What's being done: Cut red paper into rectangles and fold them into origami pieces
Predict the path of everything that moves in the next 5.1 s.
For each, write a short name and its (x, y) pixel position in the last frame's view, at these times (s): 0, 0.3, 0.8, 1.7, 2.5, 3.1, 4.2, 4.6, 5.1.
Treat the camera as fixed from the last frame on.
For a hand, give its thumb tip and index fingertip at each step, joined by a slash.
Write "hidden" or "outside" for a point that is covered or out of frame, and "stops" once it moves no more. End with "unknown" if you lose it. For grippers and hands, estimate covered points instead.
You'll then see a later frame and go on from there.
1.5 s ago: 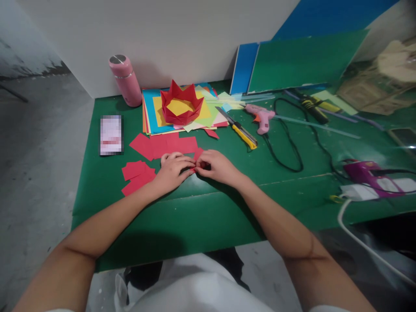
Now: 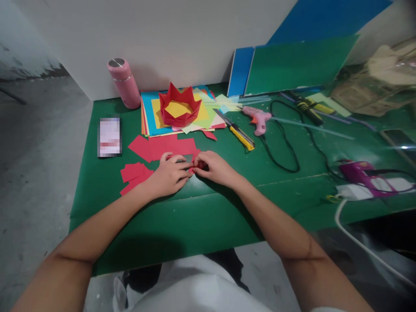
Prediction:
left hand: (188, 176)/(193, 176) (188, 176)/(193, 177) (185, 177)/(193, 177) (197, 189)/(203, 179) stops
right hand: (194, 169)/(197, 168) (191, 170)/(198, 164) (203, 162)/(209, 159) (199, 160)/(198, 157) (198, 161)/(195, 165) (198, 158)/(198, 159) (196, 161)/(195, 164) stops

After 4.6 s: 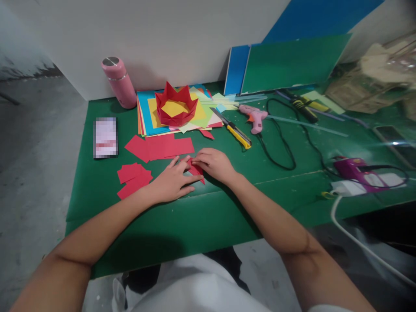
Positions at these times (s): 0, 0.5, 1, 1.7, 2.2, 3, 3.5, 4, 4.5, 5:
folded red paper piece: (196, 169) (195, 169) (196, 169) (196, 169) (196, 168) (196, 169) (196, 164) (194, 162) (193, 161) (191, 159)
left hand: (194, 188)/(202, 177) (195, 188)/(202, 177) (194, 188)/(198, 174) (195, 188)/(196, 163) (194, 187)/(194, 165) (193, 186)/(196, 164) (194, 180)/(192, 164) (184, 172)/(191, 171) (181, 168)/(189, 168) (180, 168)/(189, 169)
right hand: (193, 161)/(192, 164) (192, 161)/(193, 164) (195, 163)/(191, 165) (209, 157)/(196, 161) (205, 158)/(193, 160) (211, 154)/(200, 161) (197, 178)/(193, 160) (200, 161)/(198, 163) (198, 166)/(195, 166) (194, 165)/(197, 166)

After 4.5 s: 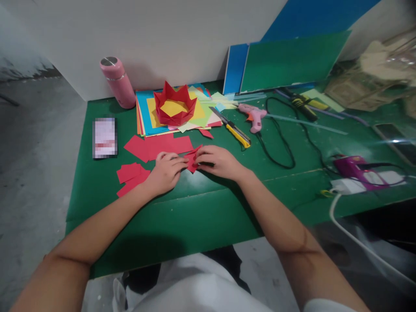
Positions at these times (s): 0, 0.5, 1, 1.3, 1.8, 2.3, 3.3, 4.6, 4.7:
left hand: (180, 168)/(188, 168) (179, 167)/(189, 168) (179, 168)/(187, 170) (179, 169)/(190, 170) (179, 170)/(190, 171) (181, 169)/(190, 172) (189, 166)/(186, 169) stops

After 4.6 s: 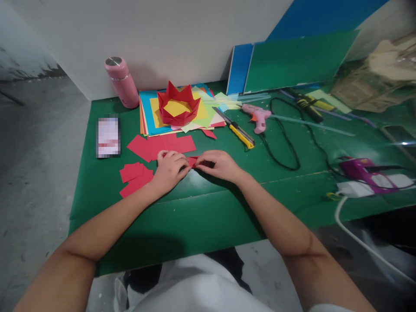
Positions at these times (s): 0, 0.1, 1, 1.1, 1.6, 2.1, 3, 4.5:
left hand: (191, 165)/(188, 168) (191, 165)/(188, 169) (191, 165)/(189, 167) (191, 165)/(189, 168) (189, 164)/(184, 167) (189, 165)/(183, 167) (187, 164)/(185, 164) (184, 172)/(190, 169)
right hand: (196, 166)/(196, 168) (197, 166)/(196, 167) (196, 167)/(198, 159) (197, 167)/(198, 159) (196, 165)/(196, 160) (196, 165)/(194, 166) (196, 165)/(195, 167) (206, 168)/(203, 171)

